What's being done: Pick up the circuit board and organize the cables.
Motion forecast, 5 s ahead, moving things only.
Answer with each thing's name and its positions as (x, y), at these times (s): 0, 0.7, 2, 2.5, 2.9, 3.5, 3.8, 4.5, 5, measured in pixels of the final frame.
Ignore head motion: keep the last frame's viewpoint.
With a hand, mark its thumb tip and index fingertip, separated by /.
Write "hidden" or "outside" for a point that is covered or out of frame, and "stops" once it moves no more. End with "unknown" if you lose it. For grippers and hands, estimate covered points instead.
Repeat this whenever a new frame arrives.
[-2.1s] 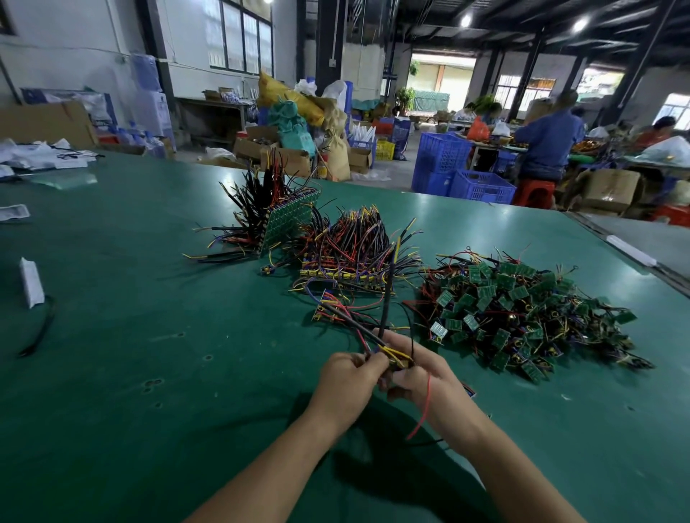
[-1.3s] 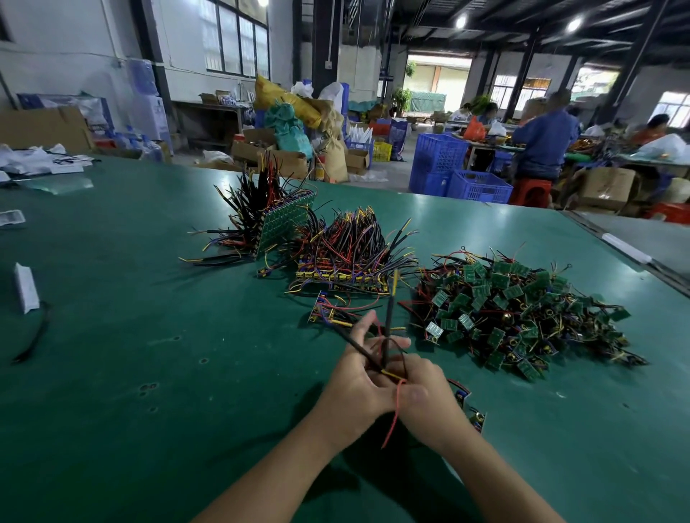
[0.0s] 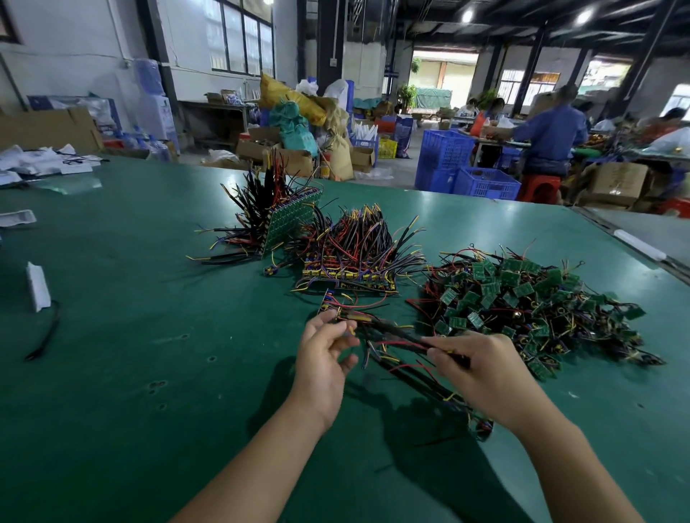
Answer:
small circuit boards with bundled cables: (426, 347) (442, 402) (572, 280) hidden hidden hidden hidden hidden hidden
circuit board strip with colored cables: (343, 310) (343, 310) (343, 310) (343, 310) (343, 310) (360, 318) (358, 332) (402, 362) (409, 351)
left hand: (346, 328)/(338, 314) (343, 339)/(341, 337) (354, 326)/(351, 331) (351, 327)/(350, 332) (353, 329)/(352, 334) (335, 338)/(330, 323) (356, 351)/(334, 304) (392, 353)/(396, 362) (422, 380)/(401, 345)
right hand: (432, 349)/(418, 338) (433, 409)/(439, 387) (572, 249)/(580, 273) (526, 259)/(536, 252) (400, 326)/(404, 302) (407, 354)/(397, 351) (416, 348)/(413, 343) (415, 373)/(397, 356) (414, 350)/(411, 361)

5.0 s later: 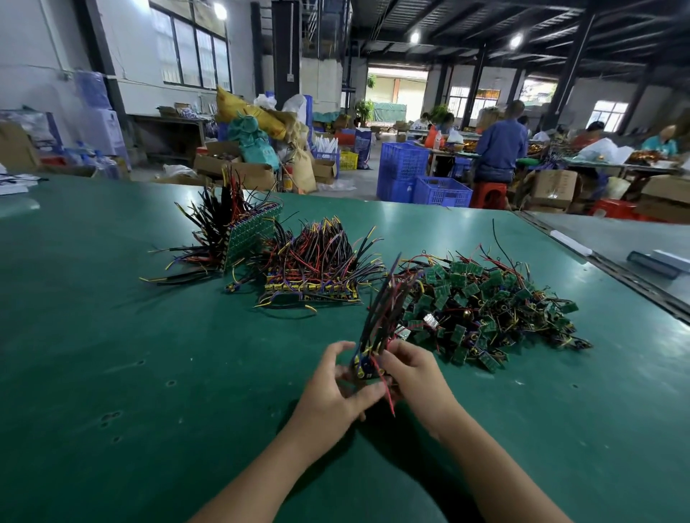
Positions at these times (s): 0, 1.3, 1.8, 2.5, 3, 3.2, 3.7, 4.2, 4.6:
circuit board strip with colored cables: (371, 356) (350, 369) (347, 371) (386, 347) (392, 344) (392, 345) (368, 356) (359, 361) (343, 356)
left hand: (383, 383)/(362, 351) (334, 342)/(348, 381) (332, 341)/(361, 370) (322, 333)/(325, 381) (299, 347)/(282, 375) (309, 358)/(285, 355) (375, 355)/(357, 379) (348, 344)/(351, 362) (324, 335)/(339, 357)
right hand: (376, 355)/(373, 365) (361, 375)/(363, 381) (356, 376)/(360, 400) (378, 354)/(360, 368) (389, 330)/(382, 348) (389, 328)/(379, 365) (371, 347)/(364, 377) (354, 350)/(358, 382) (357, 354)/(350, 366)

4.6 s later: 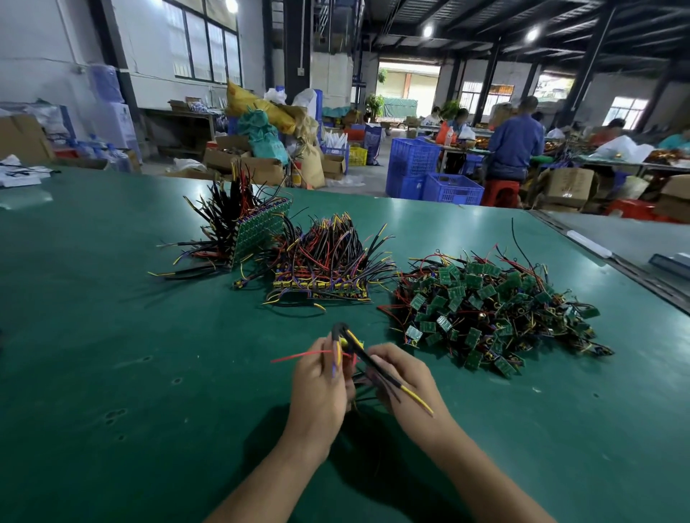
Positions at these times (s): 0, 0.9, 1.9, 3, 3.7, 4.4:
circuit board strip with colored cables: (354, 359) (387, 376) (373, 372) (372, 366) (374, 369) (341, 391)
left hand: (334, 336)/(349, 359) (380, 355)/(379, 391) (366, 353)/(361, 387) (348, 335)/(356, 379) (367, 347)/(363, 407) (346, 398)/(326, 380)
right hand: (368, 357)/(360, 369) (385, 363)/(404, 402) (379, 354)/(384, 395) (380, 353)/(386, 341) (368, 356)/(363, 345) (418, 356)/(411, 340)

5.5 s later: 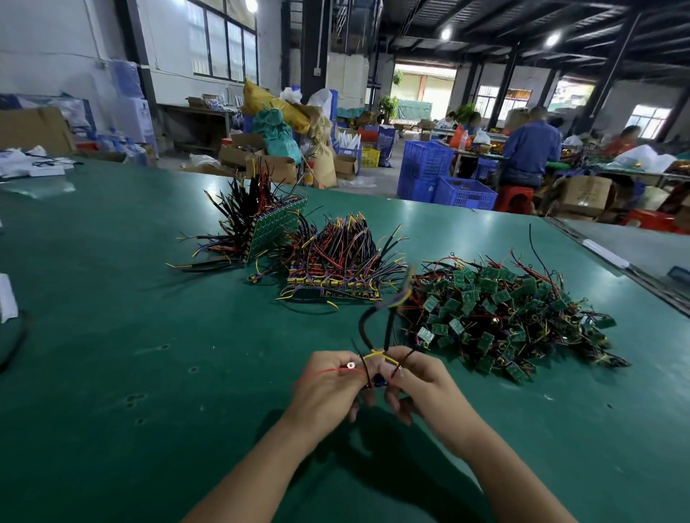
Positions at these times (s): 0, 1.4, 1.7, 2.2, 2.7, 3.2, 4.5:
circuit board strip with colored cables: (377, 372) (387, 374) (387, 374) (386, 368) (384, 370) (387, 380) (398, 376)
left hand: (380, 355)/(375, 384) (377, 355)/(375, 381) (379, 356)/(375, 385) (374, 348)/(363, 385) (378, 349)/(381, 389) (389, 371)/(386, 390) (379, 354)/(388, 347)
right hand: (378, 367)/(369, 366) (387, 354)/(397, 397) (390, 357)/(391, 395) (395, 349)/(390, 401) (394, 360)/(361, 369) (387, 373)/(366, 396) (373, 381)/(373, 364)

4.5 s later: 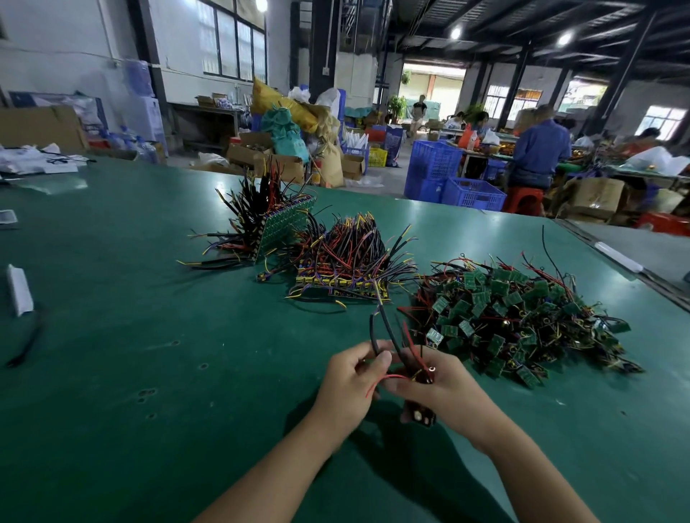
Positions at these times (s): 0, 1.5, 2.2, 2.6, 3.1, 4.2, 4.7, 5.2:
circuit board strip with colored cables: (408, 377) (412, 363) (371, 357) (350, 367) (344, 371) (565, 291) hidden hidden
left hand: (388, 355)/(397, 348) (341, 328)/(334, 330) (398, 353)/(390, 347) (323, 315)/(338, 335) (303, 320)/(313, 349) (401, 369)/(395, 364) (395, 366)/(392, 367) (360, 339)/(358, 341)
right hand: (383, 381)/(383, 365) (412, 369)/(423, 342) (374, 374)/(375, 297) (355, 393)/(346, 332) (352, 387)/(335, 351) (555, 261)/(566, 293) (481, 282)/(481, 272) (357, 367)/(351, 345)

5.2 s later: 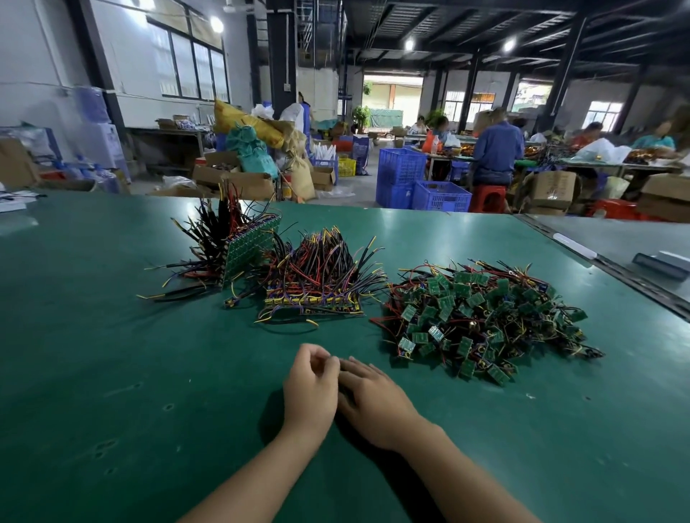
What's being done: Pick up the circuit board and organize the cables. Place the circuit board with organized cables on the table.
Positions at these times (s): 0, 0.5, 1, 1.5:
left hand: (332, 358)/(329, 360) (241, 263)/(244, 268) (220, 244)/(232, 262) (237, 253)/(236, 260)
right hand: (331, 387)/(324, 364) (317, 405)/(326, 360) (318, 396)/(322, 355) (331, 375)/(329, 365)

